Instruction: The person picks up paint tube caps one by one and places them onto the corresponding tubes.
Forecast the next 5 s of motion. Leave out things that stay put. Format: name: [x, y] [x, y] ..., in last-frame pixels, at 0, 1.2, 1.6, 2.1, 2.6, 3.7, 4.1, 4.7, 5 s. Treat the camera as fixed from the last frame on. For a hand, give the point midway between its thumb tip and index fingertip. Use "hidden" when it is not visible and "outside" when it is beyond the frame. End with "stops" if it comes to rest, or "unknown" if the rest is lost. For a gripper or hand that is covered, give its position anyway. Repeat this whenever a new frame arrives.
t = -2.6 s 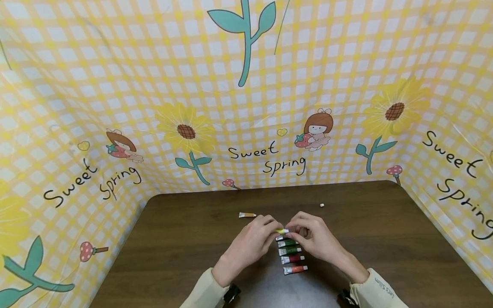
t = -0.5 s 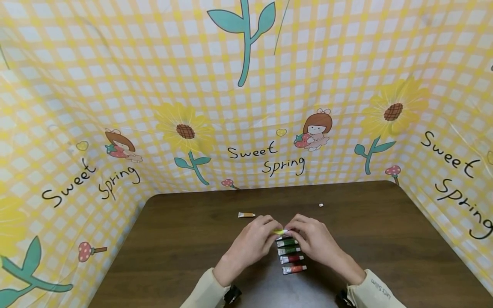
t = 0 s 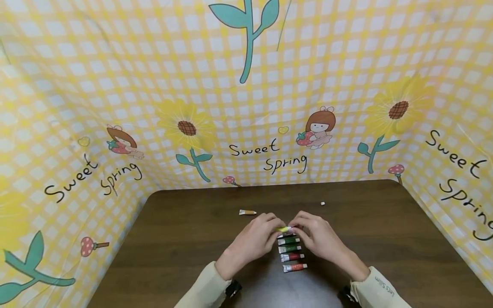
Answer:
left hand: [275, 230] [279, 226] [279, 225] [279, 225] [280, 225] [273, 219] [264, 215] [255, 213] [251, 212]
right hand: [280, 229] [297, 218] [298, 215] [302, 211] [307, 207] [312, 202] stops

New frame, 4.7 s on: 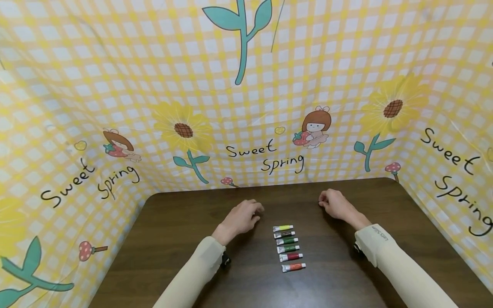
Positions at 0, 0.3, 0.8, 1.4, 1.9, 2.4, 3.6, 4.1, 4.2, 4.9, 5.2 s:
ochre paint tube: hidden hidden [249, 214] [249, 215] [253, 214] [257, 214] [263, 218] [267, 220] [268, 220] [273, 223] [276, 224]
white cap of ochre tube: [320, 203] [320, 203] [322, 206] [323, 208] [321, 208] [320, 208] [309, 213] [306, 214] [305, 215] [298, 219] [295, 221]
left hand: [253, 213] [249, 212] [244, 213] [242, 214] [246, 214] [250, 214] [255, 217] [259, 219] [260, 219] [265, 222] [267, 224]
right hand: [310, 202] [310, 202] [311, 204] [311, 205] [311, 207] [309, 208] [299, 214] [296, 215] [296, 215] [287, 221] [285, 222]

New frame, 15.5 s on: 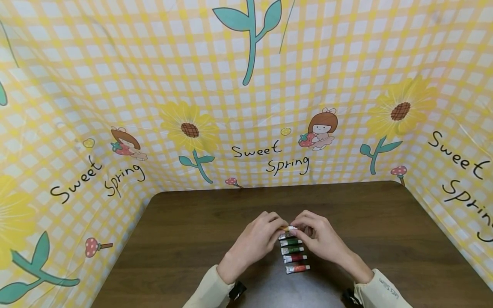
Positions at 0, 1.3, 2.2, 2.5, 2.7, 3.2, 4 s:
right hand: [281, 228] [282, 229] [291, 225] [293, 225] [294, 225] [297, 225] [301, 222]

